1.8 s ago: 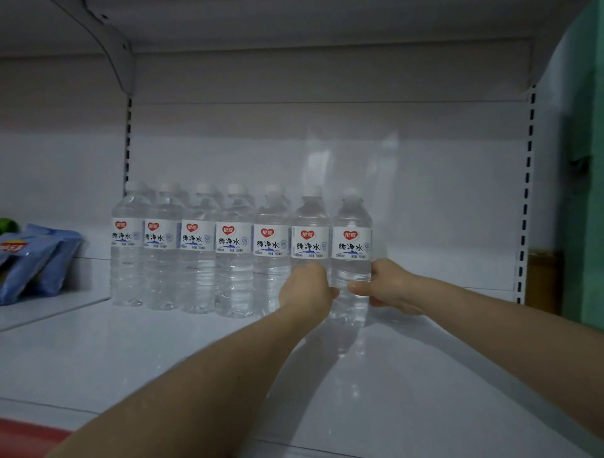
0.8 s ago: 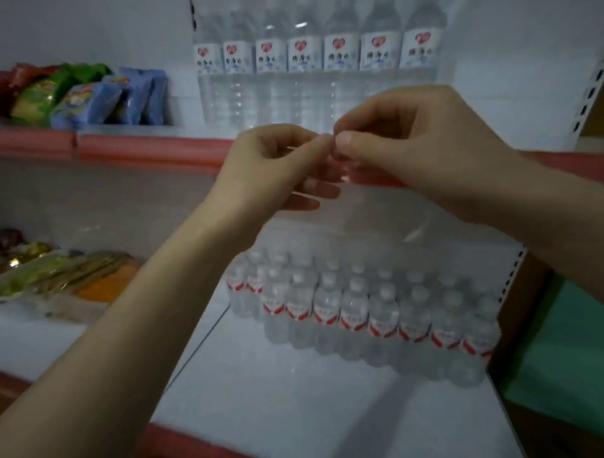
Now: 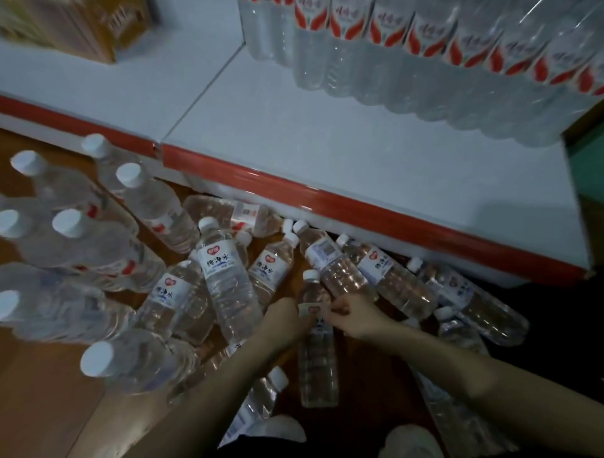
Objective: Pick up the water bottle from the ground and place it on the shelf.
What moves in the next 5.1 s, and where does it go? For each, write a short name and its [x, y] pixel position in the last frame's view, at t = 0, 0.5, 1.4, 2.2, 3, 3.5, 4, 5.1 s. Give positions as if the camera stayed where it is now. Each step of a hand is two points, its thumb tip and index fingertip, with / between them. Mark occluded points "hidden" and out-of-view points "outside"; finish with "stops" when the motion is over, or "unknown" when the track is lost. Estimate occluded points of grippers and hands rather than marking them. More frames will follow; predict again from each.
clear water bottle with red heart label: [317, 340] [318, 340] [306, 228] hidden hidden hidden hidden hidden
left hand: [316, 310]/[306, 327] [312, 317]/[307, 317] [318, 262]/[283, 182] unknown
right hand: [318, 310]/[322, 316] [310, 318]/[313, 319] [307, 229]/[311, 197] unknown

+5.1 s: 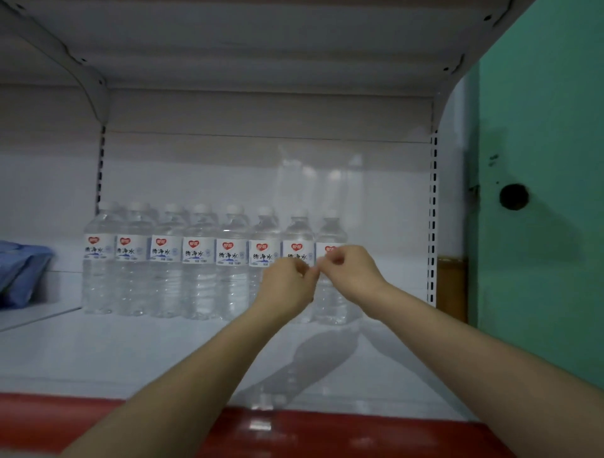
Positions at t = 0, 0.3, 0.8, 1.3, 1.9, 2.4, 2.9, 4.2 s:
left hand: [316, 260]/[317, 280] [248, 333]/[258, 358] outside unknown
right hand: [322, 259]/[325, 279] [246, 324]/[231, 348] outside unknown

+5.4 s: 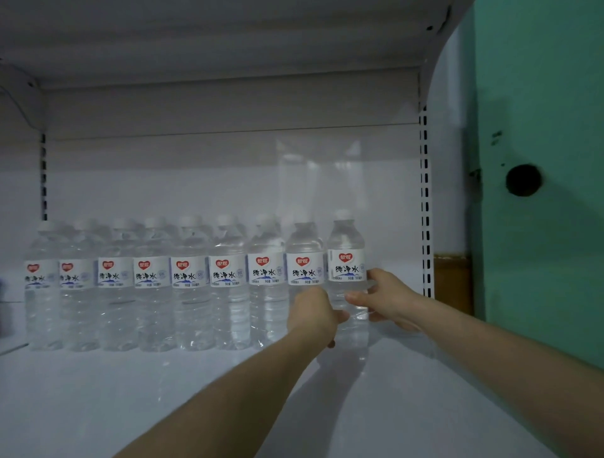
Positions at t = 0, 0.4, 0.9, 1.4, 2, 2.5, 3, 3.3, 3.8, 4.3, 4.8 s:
left hand: [345, 311]/[332, 321] [342, 310]/[333, 323] [327, 301]/[320, 317] [136, 433]/outside unknown
right hand: [341, 295]/[348, 278] [341, 295]/[349, 283] [326, 300]/[328, 304] [143, 404]/[104, 447] unknown

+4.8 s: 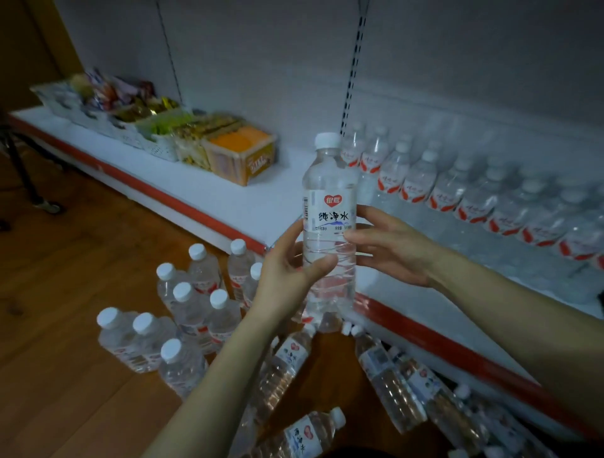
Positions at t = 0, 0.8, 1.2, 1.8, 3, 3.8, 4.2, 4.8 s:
clear water bottle with red heart label: [329, 230] hidden hidden outside outside outside stops
left hand: [336, 258]/[321, 218] outside outside outside outside outside outside [361, 322]/[364, 329]
right hand: [346, 239]/[331, 212] outside unknown

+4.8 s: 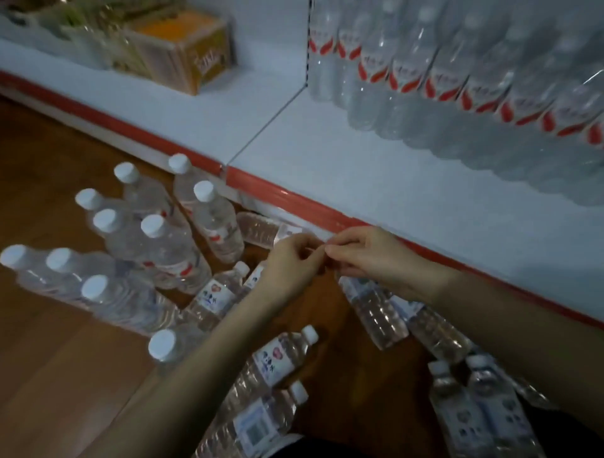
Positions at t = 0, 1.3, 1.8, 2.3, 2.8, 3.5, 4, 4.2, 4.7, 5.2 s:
clear water bottle with red heart label: [263, 371] [290, 304] [306, 275] [311, 249] [390, 29] hidden hidden hidden hidden hidden
left hand: [328, 244]/[331, 251] [310, 288]/[296, 272] [295, 269]/[300, 263] [314, 280]/[309, 237] [362, 156]/[350, 112] unknown
right hand: [324, 252]/[320, 255] [286, 341]/[296, 311] [304, 298]/[300, 278] [314, 279]/[305, 249] [386, 156]/[370, 97] unknown

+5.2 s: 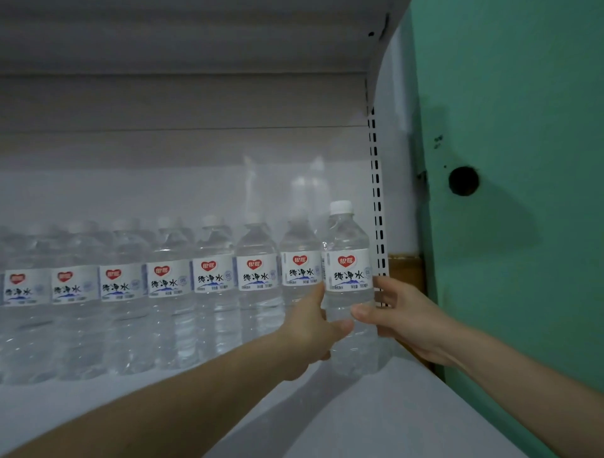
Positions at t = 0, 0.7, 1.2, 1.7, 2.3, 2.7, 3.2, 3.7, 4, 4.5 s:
left hand: [355, 317]/[345, 277] [351, 316]/[348, 297] [336, 302]/[311, 290] outside unknown
right hand: [346, 310]/[346, 278] [345, 310]/[350, 282] [355, 289]/[372, 265] outside unknown

